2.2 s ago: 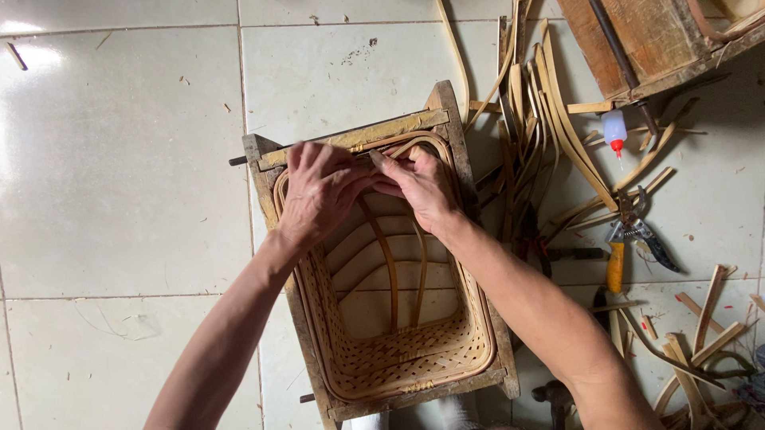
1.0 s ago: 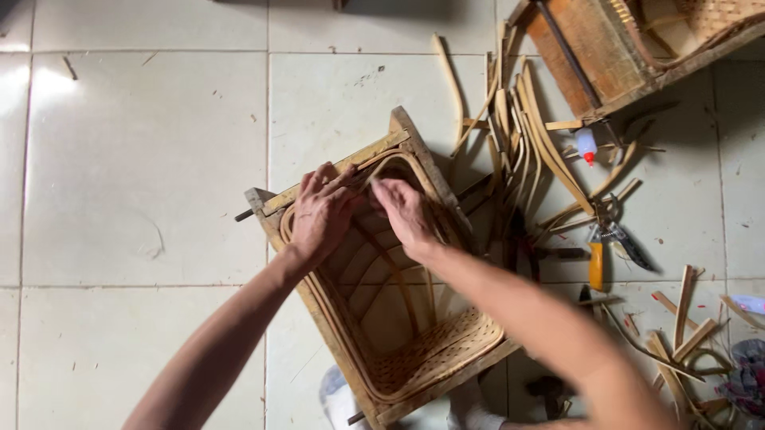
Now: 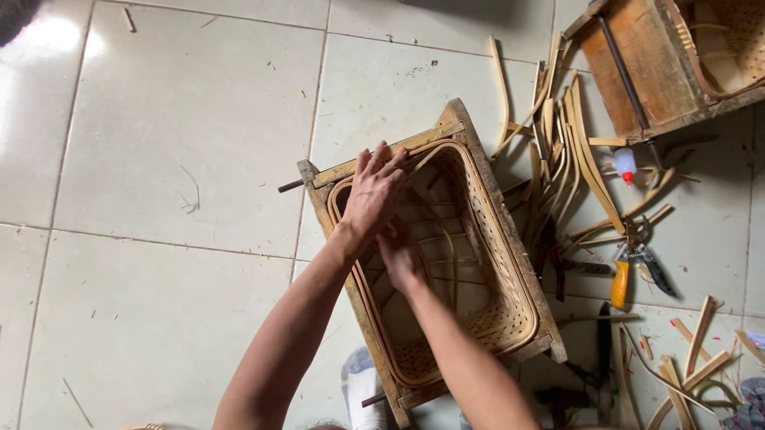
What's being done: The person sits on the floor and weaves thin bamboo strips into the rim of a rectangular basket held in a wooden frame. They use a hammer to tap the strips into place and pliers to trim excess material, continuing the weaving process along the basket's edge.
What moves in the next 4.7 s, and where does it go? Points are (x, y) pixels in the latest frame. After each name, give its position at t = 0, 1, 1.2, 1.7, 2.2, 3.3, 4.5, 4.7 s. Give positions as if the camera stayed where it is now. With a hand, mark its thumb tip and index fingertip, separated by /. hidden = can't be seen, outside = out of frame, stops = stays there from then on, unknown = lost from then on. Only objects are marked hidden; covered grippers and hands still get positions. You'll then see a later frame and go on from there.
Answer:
ball-peen hammer: (559, 411) (559, 411) (559, 411) (566, 399) (565, 396) (535, 374) (601, 315) (596, 315)
left hand: (405, 183)/(400, 178) (385, 169)/(390, 164) (386, 173)/(397, 158) (384, 164)/(378, 169) (394, 167)/(394, 165) (393, 166)/(389, 173) (396, 172)/(393, 174) (398, 176)/(394, 171)
right hand: (377, 219)/(385, 206) (471, 354)/(464, 341) (488, 330)/(478, 312) (550, 393)/(561, 390) (548, 396)/(560, 392) (533, 376)/(526, 346) (534, 318)/(537, 302) (535, 319)/(534, 300)

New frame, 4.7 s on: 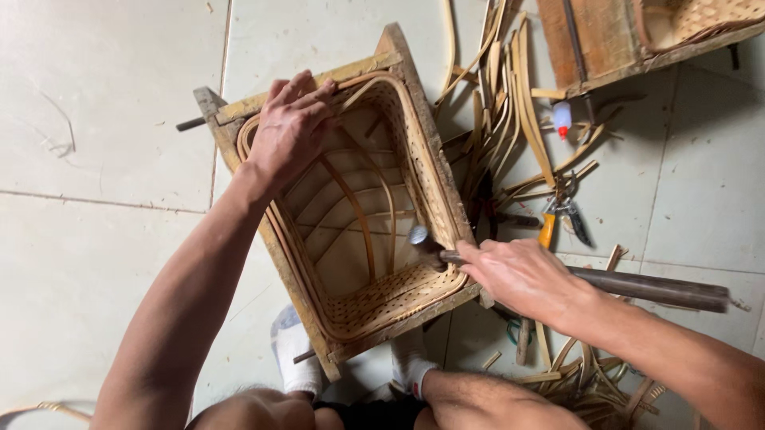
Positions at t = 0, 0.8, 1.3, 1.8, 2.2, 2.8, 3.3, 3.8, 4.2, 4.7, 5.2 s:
ball-peen hammer: (528, 270) (391, 289) (433, 275) (487, 337) (479, 341) stops
left hand: (333, 118)/(328, 112) (330, 106)/(324, 105) (335, 114)/(331, 108) (323, 106)/(325, 108) (327, 113)/(328, 108) (328, 109)/(326, 113) (329, 109)/(333, 103) (326, 105)/(321, 114) (323, 108)/(327, 105) (324, 109)/(320, 113) (323, 120)/(319, 112)
right hand: (470, 275)/(472, 256) (379, 313)/(376, 285) (440, 299)/(429, 271) (526, 321)/(523, 325) (505, 305)/(502, 296) (458, 289)/(467, 280) (387, 321)/(385, 311) (377, 322)/(381, 316) (407, 309)/(403, 302) (403, 316)/(403, 308) (325, 238)/(321, 231)

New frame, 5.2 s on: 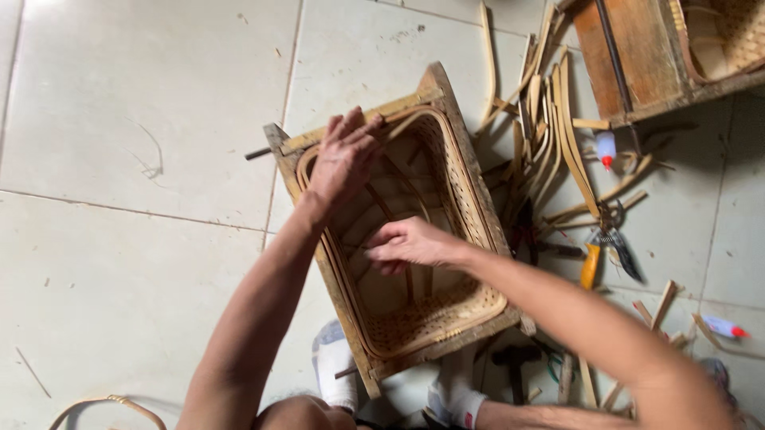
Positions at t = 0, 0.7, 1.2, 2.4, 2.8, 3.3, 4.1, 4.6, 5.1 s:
left hand: (379, 149)/(376, 141) (382, 158)/(381, 151) (378, 160)/(381, 150) (381, 146)/(387, 135) (379, 142)/(382, 135) (388, 145)/(384, 137) (395, 135)/(393, 128) (387, 134)/(391, 111) (389, 131)/(391, 113)
right hand: (375, 258)/(369, 251) (311, 181)/(347, 144) (308, 190)/(337, 144) (328, 232)/(319, 220) (332, 227)/(322, 220) (479, 171)/(448, 165) (476, 170)/(453, 162) stops

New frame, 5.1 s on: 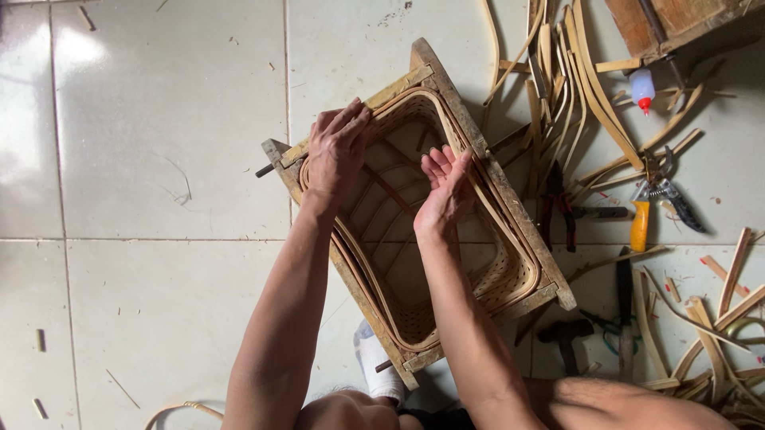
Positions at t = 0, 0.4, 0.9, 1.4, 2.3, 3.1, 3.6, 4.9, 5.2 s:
woven basket in wooden frame: (418, 217) (418, 217) (418, 217) (418, 217) (418, 217) (418, 217) (418, 217) (396, 215) (371, 214)
long curved bamboo strip: (495, 48) (495, 48) (489, 29) (527, 13) (466, 179) (452, 191) (440, 196) (384, 157) (384, 157)
left hand: (371, 127)/(368, 108) (364, 135)/(362, 113) (363, 132)/(361, 112) (359, 133)/(359, 114) (350, 125)/(349, 109) (349, 131)/(345, 103) (342, 135)/(353, 107) (310, 230)/(294, 243) (290, 264)/(272, 272)
right hand: (468, 157)/(445, 149) (468, 89)/(447, 99) (494, 100)/(482, 100) (523, 12)/(522, 9) (415, 89)/(405, 67) (386, 128)/(374, 110) (364, 144)/(361, 129) (608, 254)/(590, 233) (594, 344)/(606, 333)

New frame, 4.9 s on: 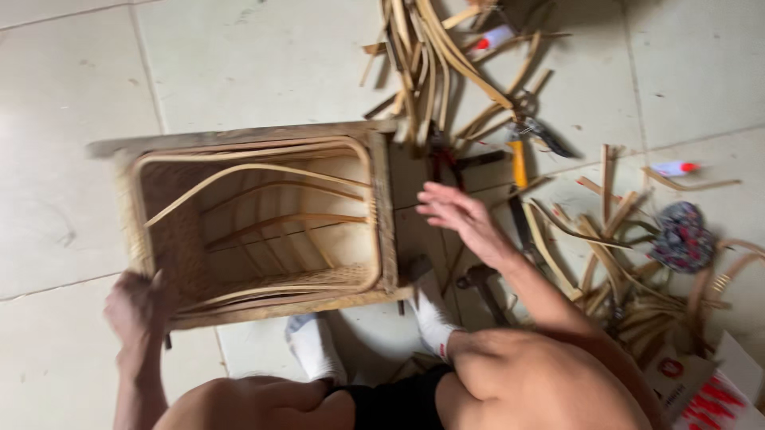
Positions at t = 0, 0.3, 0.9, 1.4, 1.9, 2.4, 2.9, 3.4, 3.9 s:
woven basket in wooden frame: (257, 227) (228, 235) (243, 227) stops
ball-peen hammer: (488, 296) (488, 296) (450, 162) (202, 310) (199, 295) (87, 289) (5, 229) (38, 258) (59, 260)
left hand: (165, 270)/(150, 290) (151, 314)/(132, 331) (162, 305)/(133, 318) (168, 301)/(141, 313) (161, 299)/(124, 304) (131, 286)/(55, 290) (132, 275)/(110, 281) (121, 281)/(99, 286) (131, 283)/(107, 287)
right hand: (446, 209)/(434, 194) (478, 291)/(486, 278) (450, 180)/(436, 186) (183, 278)/(176, 308) (173, 273)/(176, 299) (72, 300)/(61, 274) outside (31, 269)/(13, 246) (51, 268)/(46, 248)

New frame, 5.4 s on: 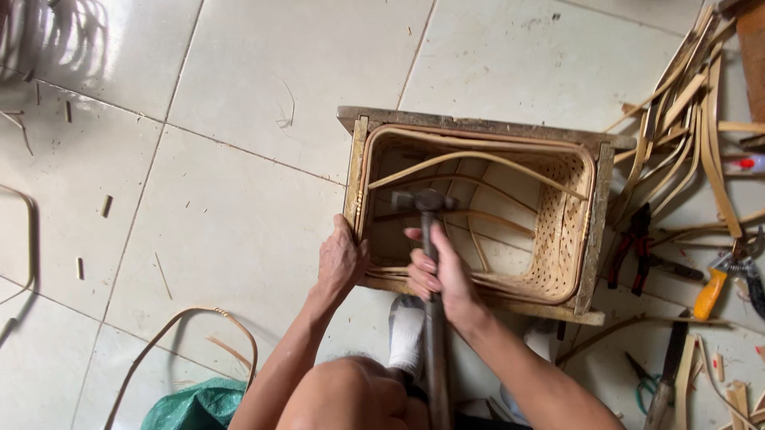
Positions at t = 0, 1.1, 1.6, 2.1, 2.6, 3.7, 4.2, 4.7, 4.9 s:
ball-peen hammer: (432, 263) outside (672, 382) (613, 379) (629, 376) (664, 332) (642, 324) stops
left hand: (363, 240)/(346, 228) (483, 320)/(495, 279) (470, 326)/(480, 288) (365, 283)/(365, 306) (393, 277)/(383, 282) (546, 166)/(541, 107) (523, 161)/(513, 110) (475, 159)/(472, 109) (459, 140)/(460, 125)
right hand: (439, 226)/(407, 235) (646, 288)/(636, 275) (629, 366)/(627, 367) (587, 367)/(603, 362) (591, 367)/(612, 358) (593, 335)/(605, 327) (597, 335)/(613, 326) (524, 138)/(500, 155) (514, 141)/(499, 155)

